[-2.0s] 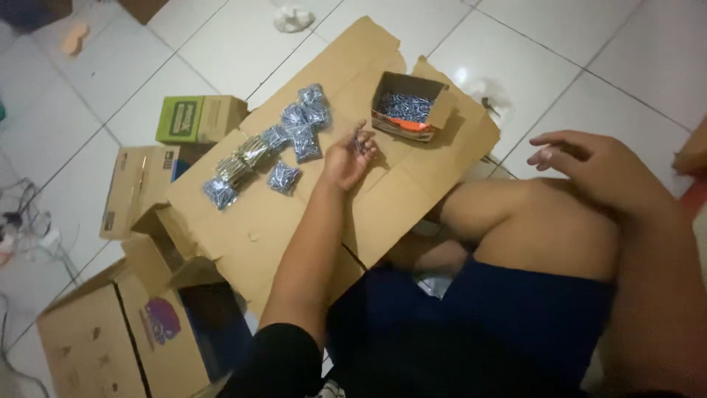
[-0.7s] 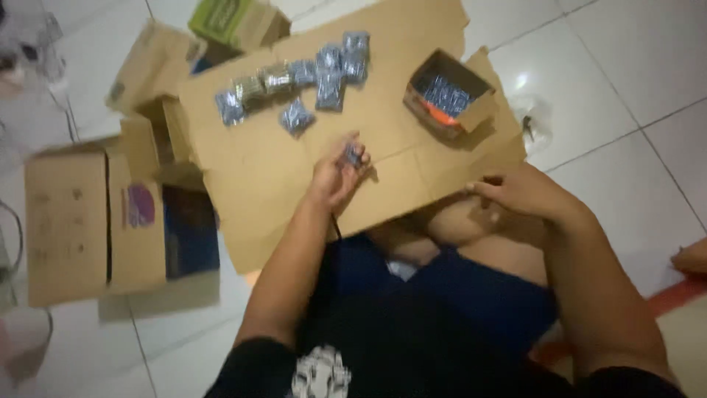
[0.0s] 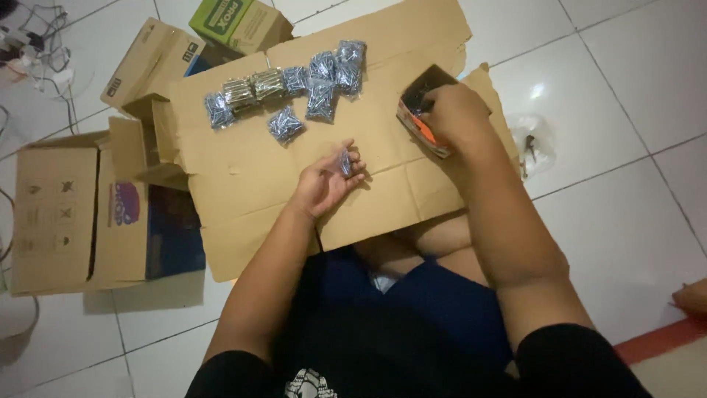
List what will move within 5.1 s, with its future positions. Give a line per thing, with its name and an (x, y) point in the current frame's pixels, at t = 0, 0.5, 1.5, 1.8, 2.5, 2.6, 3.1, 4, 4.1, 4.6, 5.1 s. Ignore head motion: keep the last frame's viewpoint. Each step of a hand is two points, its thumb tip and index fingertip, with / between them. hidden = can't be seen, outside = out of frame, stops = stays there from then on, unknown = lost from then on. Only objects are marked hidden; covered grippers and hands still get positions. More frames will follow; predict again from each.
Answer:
small clear plastic bag of screws: (345, 164) (363, 150) (367, 157) (371, 155) (378, 159) (380, 156) (385, 160) (379, 152) (378, 153) (381, 148) (378, 154)
left hand: (338, 154)/(352, 142) (363, 167)/(364, 134) (378, 175)/(365, 130) (384, 172)/(377, 144) (385, 172)/(373, 137) (383, 169)/(376, 140) (381, 168)/(384, 155) (368, 153)/(376, 149) (363, 149)/(378, 148) (362, 143)/(384, 141) (364, 141)/(386, 141)
right hand: (426, 116)/(426, 108) (428, 106)/(424, 97) (377, 160)/(378, 159) (377, 165)/(372, 160) (384, 147)/(381, 143) (384, 145)/(383, 141) (405, 163)/(400, 152) (398, 163)/(394, 157) (396, 167)/(391, 159) (419, 117)/(417, 109) (423, 119)/(420, 115)

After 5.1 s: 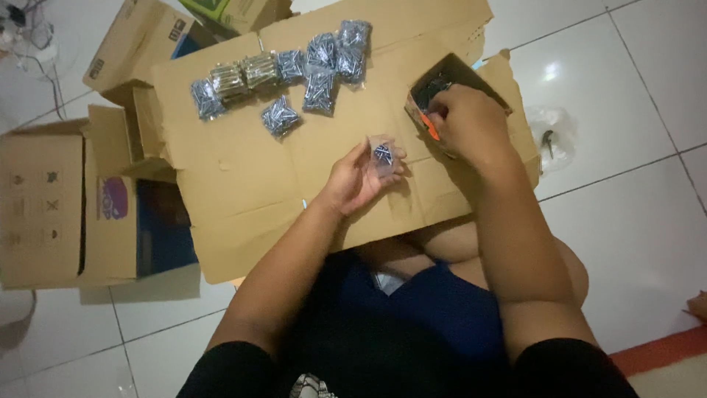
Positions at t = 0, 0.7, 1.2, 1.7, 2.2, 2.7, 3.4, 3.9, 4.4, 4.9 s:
left hand: (367, 140)/(392, 141) (373, 145)/(397, 139) (373, 145)/(398, 135) (389, 173)/(398, 136) (390, 165)/(395, 140) (390, 163)/(399, 139) (385, 161)/(398, 139) (386, 160)/(397, 149) (388, 161)/(403, 141) (390, 165)/(396, 155)
right hand: (434, 118)/(431, 112) (439, 107)/(435, 103) (421, 129)/(418, 119) (437, 118)/(432, 112) (437, 124)/(429, 116) (441, 111)/(433, 99) (437, 116)/(428, 105) (440, 121)/(432, 117) (410, 124)/(409, 116) (399, 166)/(397, 144)

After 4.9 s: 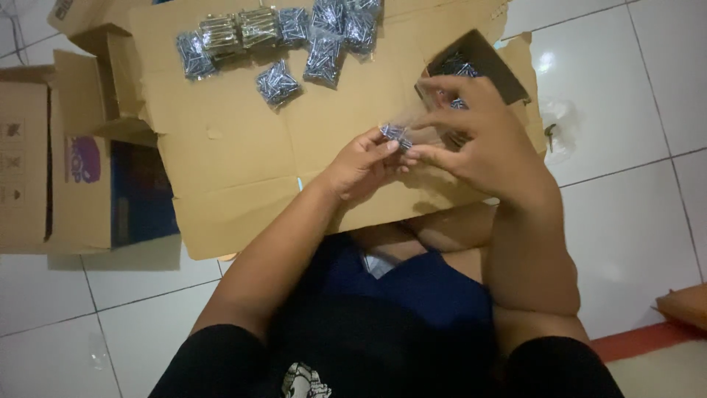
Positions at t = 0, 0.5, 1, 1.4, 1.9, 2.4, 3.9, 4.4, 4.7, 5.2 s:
left hand: (397, 147)/(404, 136) (402, 151)/(415, 140) (396, 142)/(409, 137) (399, 145)/(407, 130) (401, 141)/(407, 127) (391, 132)/(402, 124) (403, 152)/(409, 131) (391, 138)/(407, 123) (397, 142)/(410, 124) (397, 145)/(409, 125)
right hand: (413, 150)/(413, 125) (405, 150)/(396, 137) (419, 145)/(414, 116) (428, 142)/(426, 126) (406, 136)/(408, 129) (453, 85)/(453, 79) (440, 116)/(434, 110) (454, 101)/(454, 91) (458, 100)/(456, 100) (455, 109)/(458, 104)

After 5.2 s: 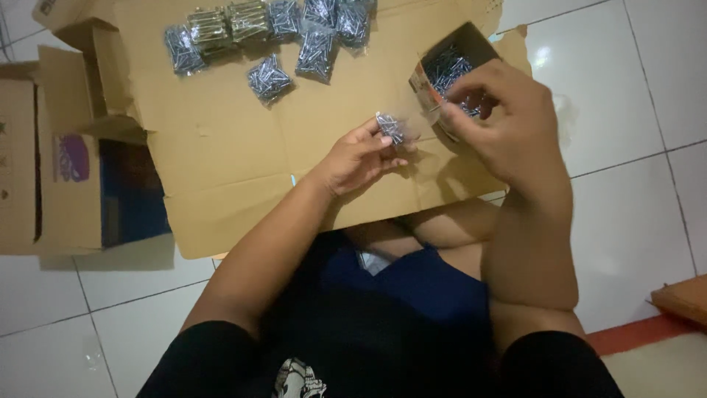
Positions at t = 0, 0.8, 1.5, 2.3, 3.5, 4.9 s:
left hand: (391, 142)/(403, 121) (390, 159)/(397, 125) (406, 160)/(403, 126) (390, 152)/(404, 118) (382, 133)/(407, 114) (376, 124)/(405, 119)
right hand: (448, 105)/(451, 100) (443, 101)/(443, 89) (456, 93)/(444, 78) (437, 105)/(431, 94) (441, 104)/(436, 102) (424, 121)/(419, 110)

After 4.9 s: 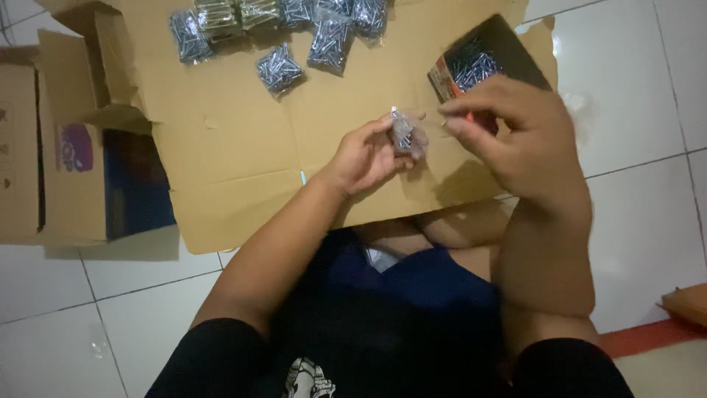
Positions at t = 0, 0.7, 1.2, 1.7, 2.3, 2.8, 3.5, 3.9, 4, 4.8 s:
left hand: (392, 121)/(422, 115) (401, 140)/(419, 115) (403, 132)/(422, 114) (402, 128)/(419, 113) (396, 122)/(420, 115) (398, 131)/(409, 118) (392, 137)/(410, 113) (400, 153)/(413, 109) (401, 154)/(413, 110) (396, 152)/(414, 122)
right hand: (448, 120)/(443, 108) (472, 92)/(472, 88) (473, 83)/(472, 81) (463, 121)/(455, 108) (461, 95)/(460, 85) (474, 93)/(475, 77) (472, 77)/(471, 70) (453, 102)/(451, 81) (444, 108)/(443, 90) (467, 88)/(470, 69)

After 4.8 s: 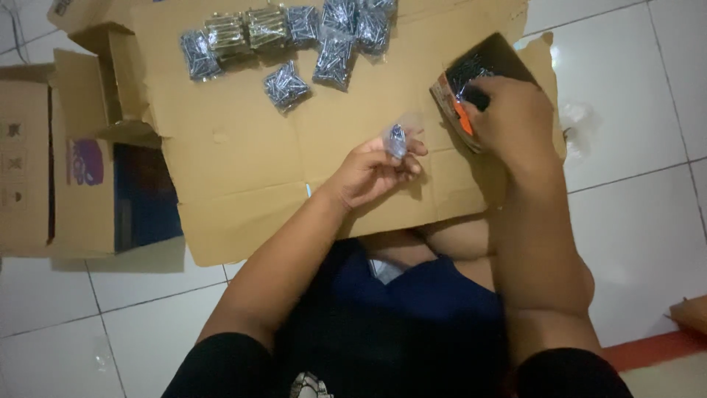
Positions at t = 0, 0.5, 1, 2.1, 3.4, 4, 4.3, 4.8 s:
small clear plastic bag of screws: (399, 139) (404, 151) (405, 142) (415, 140) (416, 143) (408, 135) (410, 139) (414, 141)
left hand: (400, 166)/(417, 137) (408, 168)/(422, 132) (405, 169)/(422, 125) (406, 149)/(422, 131) (408, 155)/(425, 132) (398, 146)/(418, 127) (397, 147)/(417, 130) (404, 153)/(419, 132)
right hand: (468, 104)/(470, 86) (467, 106)/(458, 101) (480, 88)/(473, 86) (447, 143)/(441, 144) (478, 93)/(474, 86) (487, 99)/(481, 90) (468, 104)/(473, 92) (464, 111)/(468, 104)

